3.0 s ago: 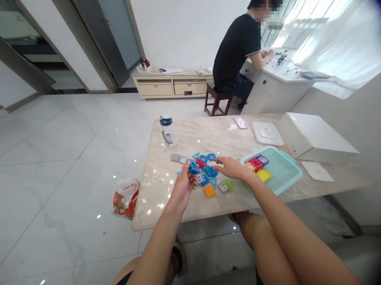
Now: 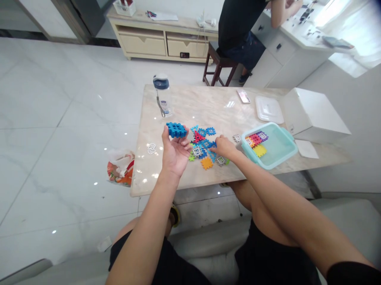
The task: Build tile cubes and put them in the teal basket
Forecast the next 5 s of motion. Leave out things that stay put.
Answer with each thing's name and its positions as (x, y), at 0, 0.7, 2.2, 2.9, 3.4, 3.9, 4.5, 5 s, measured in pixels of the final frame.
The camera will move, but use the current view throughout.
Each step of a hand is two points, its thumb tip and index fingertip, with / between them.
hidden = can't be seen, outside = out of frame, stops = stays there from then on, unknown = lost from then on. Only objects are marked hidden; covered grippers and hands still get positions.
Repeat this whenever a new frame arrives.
blue interlocking tile assembly: (176, 130) (195, 133) (204, 138) (210, 148) (208, 145) (191, 135) (193, 136) (188, 131)
left hand: (167, 123)/(183, 128) (193, 127)/(197, 138) (197, 129)/(205, 135) (212, 147)/(215, 151) (210, 142)/(212, 144) (197, 130)/(196, 138) (197, 130)/(196, 139) (181, 121)/(195, 127)
right hand: (210, 150)/(216, 145) (198, 137)/(194, 124) (202, 150)/(199, 128) (205, 158)/(198, 142) (205, 159)/(201, 132) (210, 141)/(211, 137) (207, 149)/(211, 143) (210, 148)/(212, 142)

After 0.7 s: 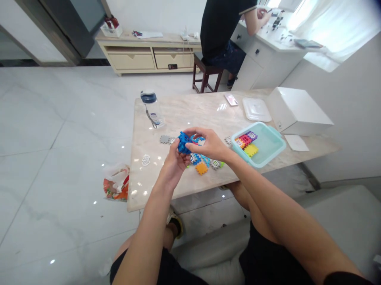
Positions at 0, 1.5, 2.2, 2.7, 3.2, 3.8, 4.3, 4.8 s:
blue interlocking tile assembly: (184, 142) (192, 147) (199, 155) (197, 153) (181, 144) (183, 145) (176, 142) (177, 142)
left hand: (180, 137)/(187, 146) (185, 139)/(194, 143) (199, 154)/(205, 157) (198, 150)/(202, 151) (185, 139)/(187, 146) (185, 139)/(187, 147) (168, 134)/(184, 137) (170, 134)/(185, 136)
right hand: (187, 146)/(182, 134) (191, 158)/(186, 138) (195, 165)/(187, 151) (196, 167)/(189, 141) (203, 146)/(204, 142) (201, 154)/(204, 148) stops

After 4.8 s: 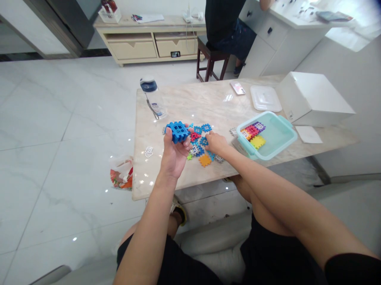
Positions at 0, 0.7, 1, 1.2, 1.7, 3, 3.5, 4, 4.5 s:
blue interlocking tile assembly: (177, 131) (177, 131) (176, 130) (174, 130) (168, 130) (173, 131) (182, 136) (191, 138) (189, 139)
blue square tile: (204, 142) (204, 141) (204, 142) (204, 142) (204, 142) (205, 142) (204, 127) hidden hidden
left hand: (169, 123)/(186, 126) (168, 122)/(186, 126) (167, 121)/(184, 125) (165, 122)/(181, 124) (158, 122)/(175, 124) (163, 122)/(179, 126) (181, 130)/(186, 138) (197, 137)/(193, 145) (190, 134)/(194, 142)
right hand: (207, 147)/(207, 140) (208, 145)/(207, 141) (208, 145)/(207, 140) (208, 145)/(207, 141) (208, 145)/(208, 142) (208, 146)/(208, 140) (200, 135)/(204, 129) (199, 146)/(198, 138) (193, 151)/(193, 136)

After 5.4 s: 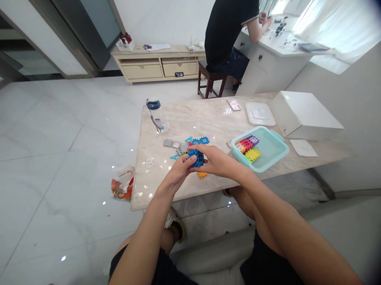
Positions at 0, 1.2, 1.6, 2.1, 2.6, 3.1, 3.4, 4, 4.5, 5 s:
left hand: (197, 157)/(200, 160) (196, 155)/(199, 160) (195, 155)/(199, 160) (197, 154)/(199, 159) (194, 156)/(197, 161) (195, 158)/(198, 159) (191, 154)/(197, 158) stops

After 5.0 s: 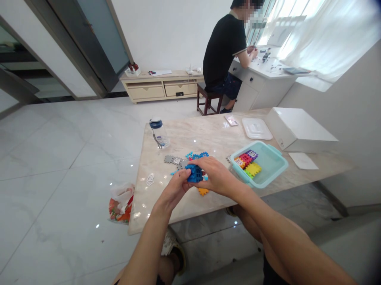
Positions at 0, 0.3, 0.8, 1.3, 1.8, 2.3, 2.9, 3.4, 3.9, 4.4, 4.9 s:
blue interlocking tile assembly: (194, 173) (194, 175) (193, 174) (193, 176) (195, 177) (195, 177) (195, 178) (197, 180) (198, 179) (197, 181) (202, 172)
left hand: (191, 170)/(198, 173) (193, 172)/(200, 175) (193, 171)/(199, 175) (192, 174)/(196, 176) (194, 176)/(199, 176) (196, 175)/(199, 175) (196, 176)/(202, 174) (193, 177)/(202, 175) (196, 177)/(203, 174) (197, 180)/(202, 173) (201, 171)/(201, 171)
right hand: (191, 185)/(187, 167) (192, 186)/(187, 169) (191, 187)/(187, 169) (188, 188)/(185, 170) (192, 186)/(186, 170) (194, 185)/(186, 172) (193, 186)/(186, 170) (194, 188)/(186, 172) (196, 186)/(187, 172) (194, 188)/(185, 175) (201, 178)/(195, 168)

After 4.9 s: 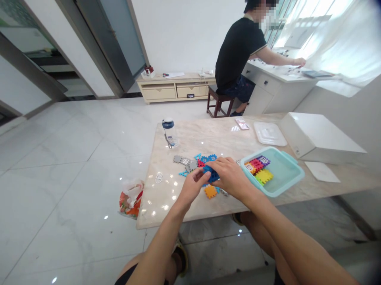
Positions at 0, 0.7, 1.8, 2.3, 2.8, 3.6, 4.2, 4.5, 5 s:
blue interlocking tile assembly: (211, 173) (205, 170) (201, 166) (201, 166) (199, 166) (204, 166) (245, 148) (271, 160) (285, 156)
left hand: (211, 173)/(211, 173) (213, 174)/(206, 171) (204, 167)/(200, 167) (205, 167)/(200, 167) (201, 166)/(199, 167) (206, 168)/(203, 167) (213, 169)/(210, 167) (218, 170)/(212, 168) (221, 171)/(214, 169)

